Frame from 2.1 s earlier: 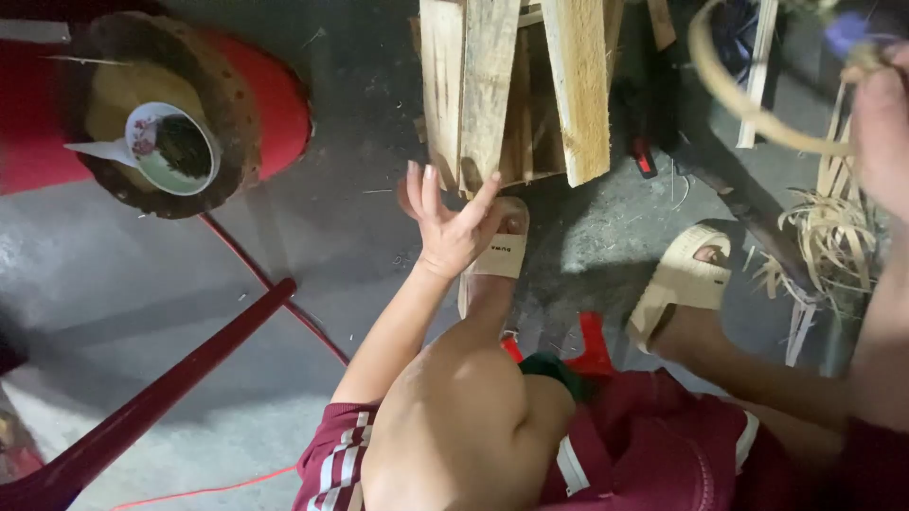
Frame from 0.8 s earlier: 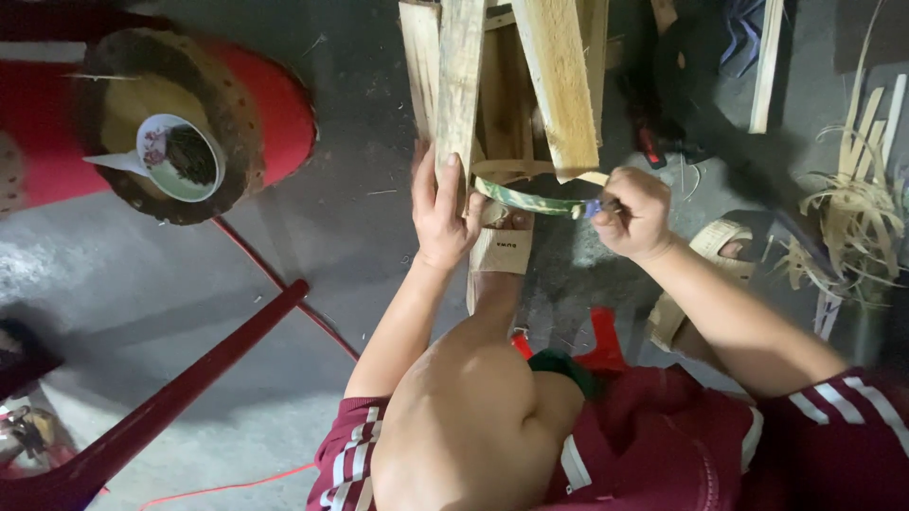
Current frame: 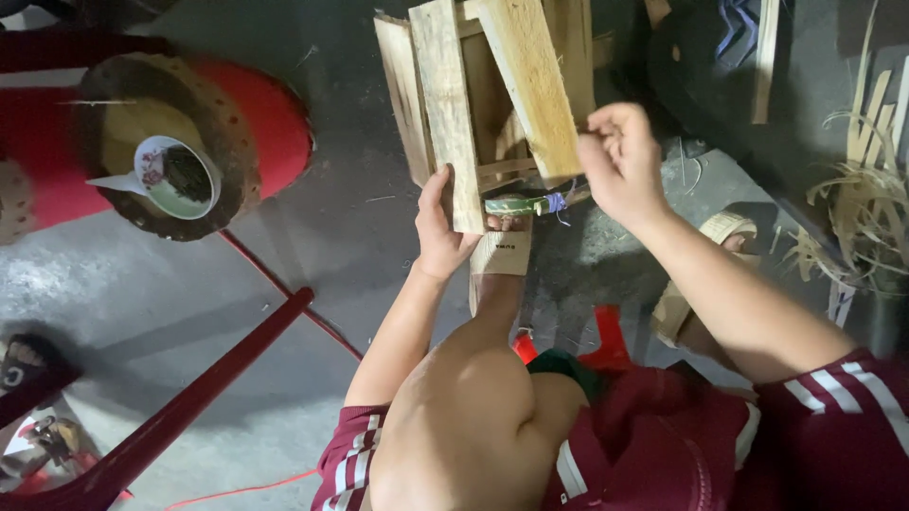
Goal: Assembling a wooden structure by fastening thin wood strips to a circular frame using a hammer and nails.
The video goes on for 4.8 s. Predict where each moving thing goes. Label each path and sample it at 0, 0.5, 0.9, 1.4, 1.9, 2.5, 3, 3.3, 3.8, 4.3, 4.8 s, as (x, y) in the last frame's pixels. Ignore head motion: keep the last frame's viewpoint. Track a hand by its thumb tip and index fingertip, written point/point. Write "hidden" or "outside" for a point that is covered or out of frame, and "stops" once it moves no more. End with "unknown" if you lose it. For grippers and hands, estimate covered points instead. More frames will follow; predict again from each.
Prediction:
bamboo hoop with purple tie: (528, 190) (532, 188) (533, 191) (528, 184) (532, 169) (533, 179) stops
wooden slat frame: (490, 92) (487, 92) (491, 88) (493, 92) (498, 93) (500, 96) (500, 101) stops
left hand: (499, 224)/(441, 169) (481, 214)/(432, 162) (498, 230)/(430, 144) (488, 195)/(442, 140) (499, 195)/(463, 185) (491, 192)/(468, 202) (495, 197)/(468, 208) (497, 217)/(475, 205) (500, 192)/(489, 197) (487, 186)/(484, 194) (490, 184)/(485, 185)
right hand: (583, 137)/(591, 124) (525, 164)/(614, 39) (543, 142)/(605, 22) (561, 138)/(598, 53) (575, 136)/(611, 69) (575, 133)/(612, 70) (598, 114)/(637, 59) (581, 185)/(575, 175) (588, 166)/(583, 168) (592, 173)/(592, 170) (583, 179)/(593, 178)

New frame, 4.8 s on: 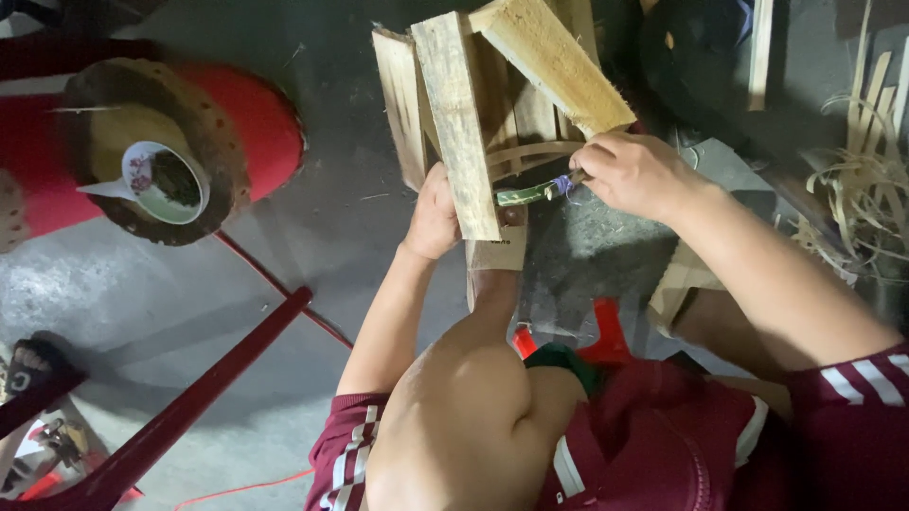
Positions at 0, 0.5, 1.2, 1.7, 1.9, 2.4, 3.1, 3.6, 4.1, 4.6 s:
left hand: (479, 180)/(475, 182) (479, 199)/(451, 161) (140, 196)/(141, 192) (172, 159)/(178, 156) (163, 159)/(155, 163) (179, 175)/(174, 172) (147, 184)/(148, 173) (173, 167)/(169, 168) (134, 179)/(141, 178) (382, 336)/(367, 318)
right hand: (576, 172)/(587, 170) (580, 181)/(572, 148) (612, 167)/(617, 134) (615, 173)/(614, 149) (617, 174)/(618, 149) (618, 177)/(617, 156) (614, 183)/(613, 160) (609, 187)/(608, 165) (610, 186)/(607, 167) (570, 286)/(567, 280)

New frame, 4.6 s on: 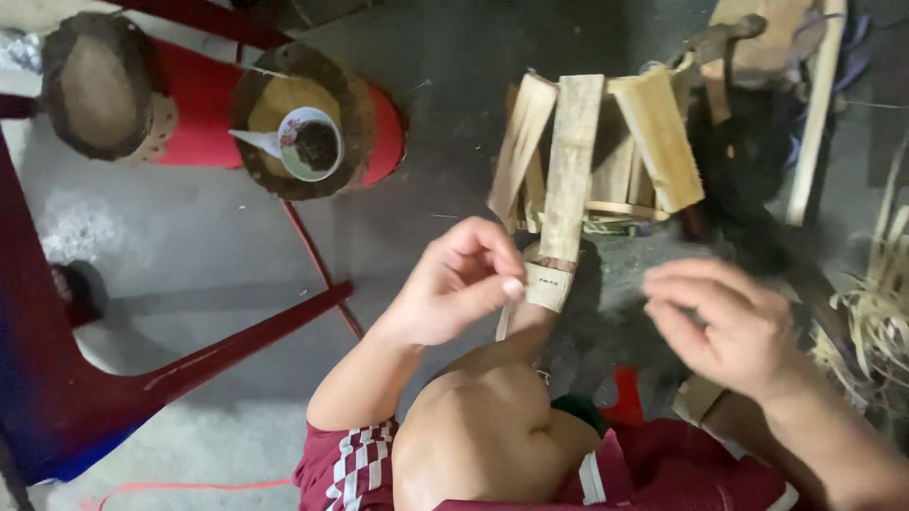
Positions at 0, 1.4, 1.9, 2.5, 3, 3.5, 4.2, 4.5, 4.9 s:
small metal nail: hidden (869, 466) (650, 430) hidden hidden hidden hidden hidden hidden
left hand: (517, 285)/(508, 268) outside/(634, 476) (656, 476)/(644, 440) (470, 300)/(478, 309) (295, 138)/(294, 134) (321, 132)/(319, 147) (293, 131)/(299, 146) (293, 127)/(296, 160) (546, 281)/(537, 284)
right hand: (651, 304)/(652, 296) (893, 469)/(888, 469) (664, 430)/(656, 423) (644, 375)/(646, 354) (690, 338)/(693, 327) (670, 339)/(668, 331) (656, 343)/(654, 335) (652, 345)/(651, 336) (612, 351)/(613, 329)

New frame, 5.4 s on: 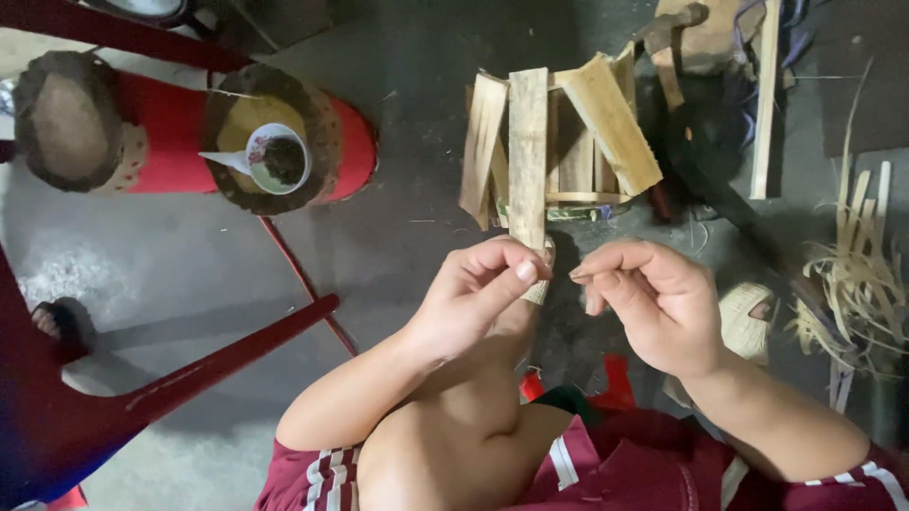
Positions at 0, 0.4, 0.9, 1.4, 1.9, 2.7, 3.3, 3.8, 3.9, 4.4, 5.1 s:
left hand: (536, 267)/(545, 278) (524, 324)/(526, 319) (556, 243)/(560, 235) (546, 227)/(553, 214) (543, 224)/(544, 199) (543, 235)/(548, 210) (536, 230)/(541, 211) (530, 236)/(532, 218) (528, 236)/(530, 219) (533, 248)/(528, 247) (544, 244)/(535, 248)
right hand: (594, 272)/(581, 270) (676, 243)/(675, 238) (572, 248)/(573, 242) (557, 221)/(560, 210) (559, 218)/(563, 213) (566, 211)/(569, 213) (562, 199)/(562, 203) (560, 199)/(559, 200) (560, 199)/(558, 198) (557, 206)/(554, 202) (552, 203)/(551, 201)

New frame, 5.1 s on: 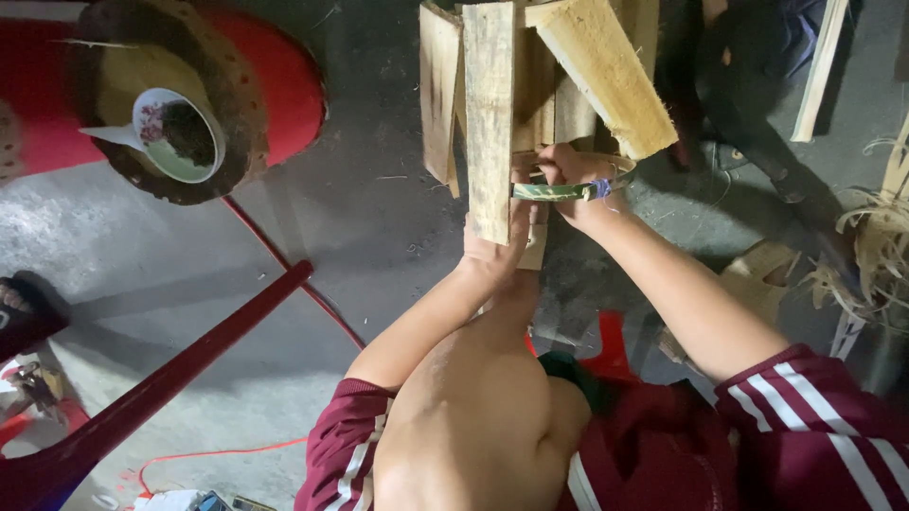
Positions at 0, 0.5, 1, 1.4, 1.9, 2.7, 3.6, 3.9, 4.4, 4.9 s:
dark curved machete: (785, 173) (785, 173) (785, 173) (785, 173) (785, 173) (785, 173) (780, 174) (772, 163) (817, 102) (865, 42)
left hand: (532, 206)/(522, 211) (535, 210)/(526, 213) (478, 173)/(503, 148) (490, 151)/(514, 128) (523, 157)/(531, 137) (530, 143)/(542, 165) (536, 160)/(534, 151) (545, 169)/(538, 157) (542, 179)/(533, 165) (540, 175)/(539, 164)
right hand: (542, 160)/(541, 157) (540, 156)/(541, 153) (544, 147)/(543, 151) (534, 153)/(534, 146) (538, 155)/(532, 156) (537, 151)/(548, 175) (712, 147)/(743, 126) (723, 151)/(744, 134) (775, 81)/(817, 69) (846, 48)/(881, 38)

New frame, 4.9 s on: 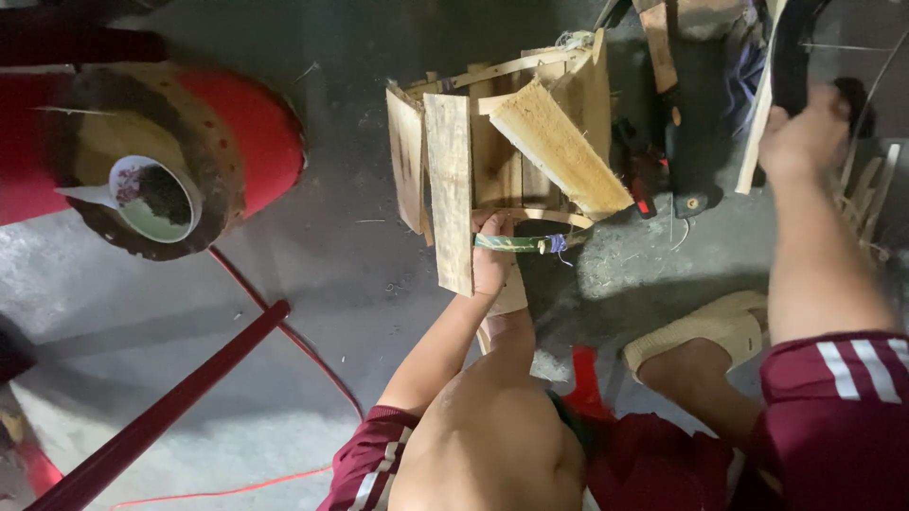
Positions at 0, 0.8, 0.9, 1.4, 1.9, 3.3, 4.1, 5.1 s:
bamboo hoop with purple tie: (521, 231) (530, 230) (527, 229) (527, 219) (528, 217) (525, 223) (529, 225) (543, 210)
wooden slat frame: (500, 158) (509, 151) (507, 150) (500, 142) (503, 139) (503, 141) (504, 143) (516, 127)
claw hammer: (665, 77) (681, 71) (707, 96) (647, 221) (612, 220) (599, 187) (651, 319) (557, 254)
dark curved machete: (795, 106) (788, 146) (786, 153) (780, 182) stops
left hand: (509, 219)/(508, 209) (504, 216)/(510, 213) (492, 228)/(498, 219) (520, 210)/(517, 199) (470, 208)/(472, 198) (516, 208)/(515, 198) (470, 208)/(468, 215) (471, 193)/(465, 192)
right hand: (780, 110)/(810, 103) (718, 78)/(694, 86) (694, 106)/(706, 111) (582, 240)/(609, 240) (572, 223)/(582, 230) (579, 220)/(587, 214) (641, 312)/(682, 346) (581, 268)/(586, 245)

